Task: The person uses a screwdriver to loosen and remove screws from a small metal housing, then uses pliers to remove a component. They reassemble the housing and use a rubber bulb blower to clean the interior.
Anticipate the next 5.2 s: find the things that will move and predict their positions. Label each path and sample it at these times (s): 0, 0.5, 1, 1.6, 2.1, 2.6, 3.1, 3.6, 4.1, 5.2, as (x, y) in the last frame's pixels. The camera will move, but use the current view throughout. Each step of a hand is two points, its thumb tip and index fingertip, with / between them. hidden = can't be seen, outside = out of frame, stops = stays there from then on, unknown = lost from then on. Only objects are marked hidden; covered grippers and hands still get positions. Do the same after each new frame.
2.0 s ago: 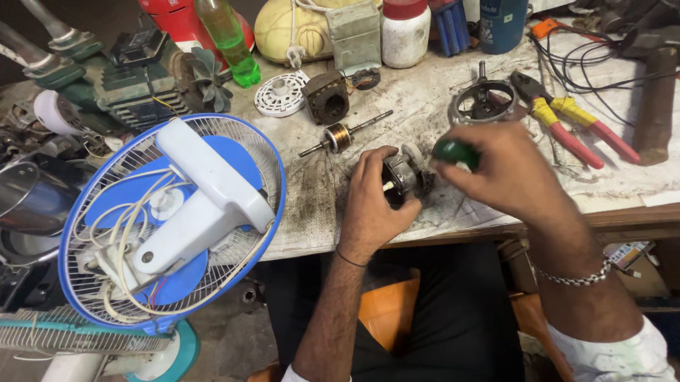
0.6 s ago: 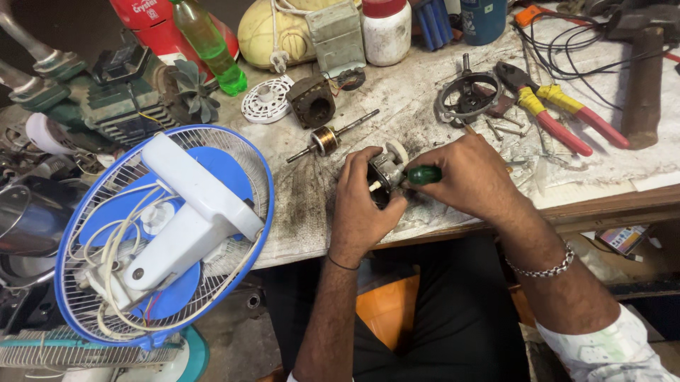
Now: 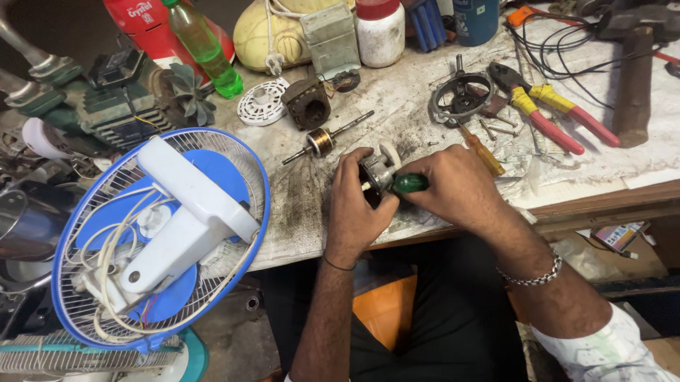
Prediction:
green-handled screwdriver: (416, 183) (409, 184) (414, 177) (455, 140) (544, 99) (579, 95) (474, 123) (465, 129) (400, 132) (395, 133)
small metal motor housing with white gear: (378, 174) (376, 173) (377, 174) (379, 178) (383, 176) (403, 182) (397, 184) (393, 184) (390, 190) (387, 190)
left hand: (391, 193)/(367, 151) (389, 190)/(362, 150) (387, 193)/(362, 149) (380, 192)/(358, 149) (404, 186)/(361, 145) (393, 193)/(414, 151) (400, 202)/(410, 171) (398, 203)/(405, 175) (396, 206)/(393, 168) (387, 214)/(391, 173)
right hand: (404, 190)/(398, 177) (401, 193)/(395, 180) (405, 186)/(404, 172) (449, 150)/(454, 139) (530, 122)/(556, 45) (550, 101)/(641, 47) (449, 136)/(504, 77) (434, 148)/(501, 87) (376, 150)/(389, 83) (365, 147)/(380, 82)

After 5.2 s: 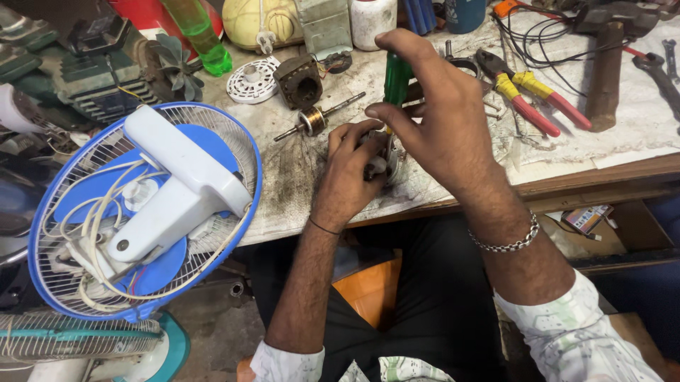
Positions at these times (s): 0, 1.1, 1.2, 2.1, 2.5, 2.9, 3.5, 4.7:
green-handled screwdriver: (395, 91) (398, 90) (400, 88) (383, 108) (369, 88) (355, 69) (334, 42) hidden
small metal motor housing with white gear: (380, 159) (383, 159) (383, 159) (383, 157) (376, 147) (372, 140) (367, 130) hidden
left hand: (379, 182)/(385, 142) (386, 179)/(387, 143) (385, 180)/(387, 145) (378, 167)/(384, 150) (375, 161)/(381, 136) (377, 145)/(384, 122) (361, 148)/(371, 119) (366, 142)/(372, 118)
right hand: (365, 107)/(384, 38) (366, 114)/(392, 37) (366, 113)/(393, 35) (384, 45)/(367, 67) (369, 27)/(356, 57) (348, 37)/(333, 66) (369, 1)/(355, 38) (372, 18)/(365, 59)

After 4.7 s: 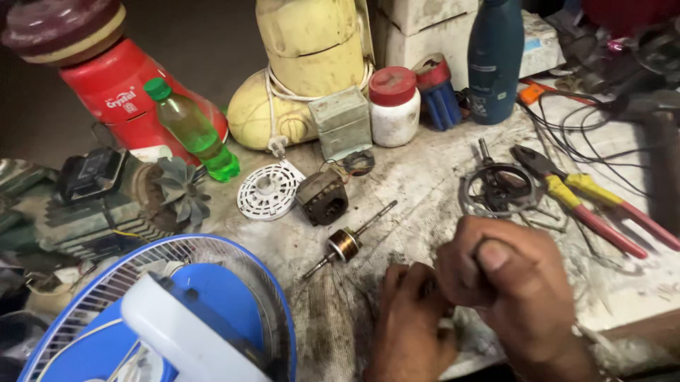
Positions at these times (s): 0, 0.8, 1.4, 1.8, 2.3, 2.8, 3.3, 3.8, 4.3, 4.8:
green-handled screwdriver: hidden outside (545, 348) stops
small metal motor housing with white gear: hidden (483, 365) (487, 360) (490, 366) (472, 357) (479, 342) (477, 339) (475, 343) stops
red and yellow pliers: (576, 192) (576, 192) (571, 188) (569, 166) (507, 301) (484, 305) (464, 322) (454, 320) (448, 318) (449, 323)
left hand: (448, 330)/(453, 299) (486, 377)/(486, 330) (487, 367)/(479, 337) (488, 366)/(487, 347) (482, 364)/(466, 321) (484, 361)/(478, 299) (485, 358)/(478, 302) (482, 363)/(475, 305) (480, 362)/(469, 303) (480, 365)/(467, 306)
right hand: (496, 245)/(478, 283) outside (647, 268)/(672, 257) (645, 233)/(661, 229) outside outside outside outside outside outside

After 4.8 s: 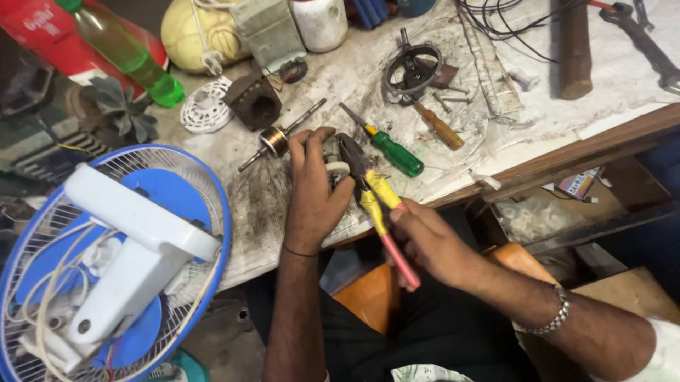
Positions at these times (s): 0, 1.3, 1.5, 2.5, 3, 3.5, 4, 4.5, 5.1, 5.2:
small metal motor housing with white gear: (336, 160) (335, 166) (332, 166) (342, 173) (338, 167) (343, 167) (336, 163) (342, 164) (348, 166) (348, 166)
red and yellow pliers: (375, 198) (415, 178) (419, 176) (433, 162) (420, 182) (431, 169) (421, 181) (436, 160) (463, 139) (472, 138)
left hand: (347, 179)/(329, 130) (342, 186)/(332, 142) (342, 188)/(329, 143) (351, 196)/(346, 148) (353, 189)/(331, 145) (354, 190)/(344, 146) (353, 186)/(331, 142) (357, 190)/(340, 144) (357, 190)/(351, 148) (360, 189)/(351, 146)
right hand: (399, 211)/(384, 215) (446, 214)/(427, 192) (452, 207)/(436, 187) (491, 184)/(449, 165) (458, 207)/(435, 186) (481, 192)/(448, 173) (453, 206)/(437, 185) (493, 190)/(451, 168) (520, 167)/(489, 146) (511, 162)/(504, 145)

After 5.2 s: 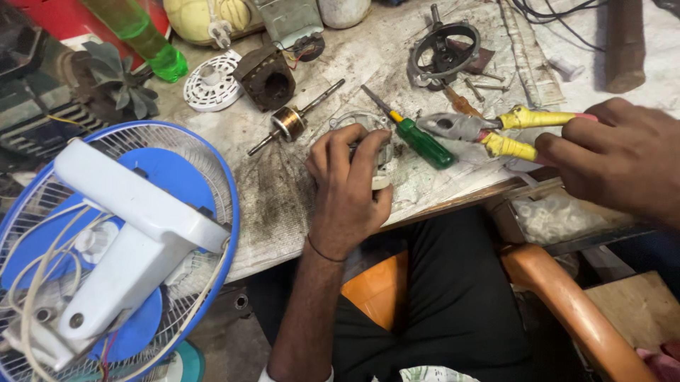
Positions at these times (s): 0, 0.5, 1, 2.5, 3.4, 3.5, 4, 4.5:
small metal motor housing with white gear: (378, 157) (361, 149) (388, 145) (389, 126) (393, 124) (393, 132) (388, 149) (386, 148)
red and yellow pliers: (510, 133) (548, 65) stops
left hand: (387, 183)/(386, 135) (352, 172)/(326, 109) (338, 155)/(352, 122) (335, 134)/(359, 122) (336, 135)/(366, 125) (334, 137)/(363, 123) (347, 143)/(360, 123) (345, 145)/(359, 124)
right hand: (553, 162)/(547, 142) (550, 105)/(567, 88) (393, 208)/(411, 94) (389, 171)/(402, 89) (391, 173)/(404, 89) (390, 189)/(402, 89) (383, 212)/(401, 102) (383, 207)/(400, 97)

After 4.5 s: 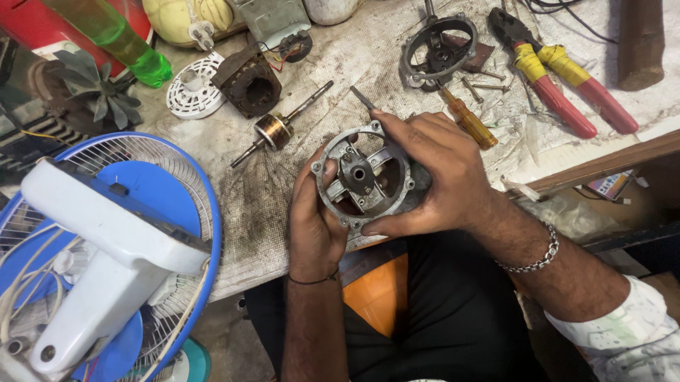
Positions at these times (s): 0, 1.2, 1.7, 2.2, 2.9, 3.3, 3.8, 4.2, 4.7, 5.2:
green-handled screwdriver: (367, 103) (449, 111) (555, 80) (656, 46) (430, 110) (562, 239) (463, 268) (452, 253) (458, 250) (452, 263)
small metal motor housing with white gear: (362, 175) (354, 177) (369, 170) (366, 167) (362, 167) (349, 166) stops
red and yellow pliers: (548, 69) (548, 69) (548, 69) (548, 69) (548, 69) (548, 69) (548, 69) (551, 62) outside (616, 24)
left hand: (324, 163)/(340, 138) (368, 196)/(349, 141) (379, 197)/(386, 142) (376, 181)/(379, 129) (379, 185)/(362, 133) (413, 200)/(354, 139) (464, 257)/(459, 240) (444, 230)/(446, 232) (450, 219)/(439, 230) (464, 227)/(431, 236)
right hand: (364, 234)/(379, 113) (439, 122)/(461, 103) (559, 78)/(626, 4) (581, 71)/outside (430, 121)/(427, 100) (501, 202)/(597, 214) (530, 118)/(566, 99) (557, 90)/(583, 81) (634, 84)/(679, 15) (567, 49)/(581, 39)

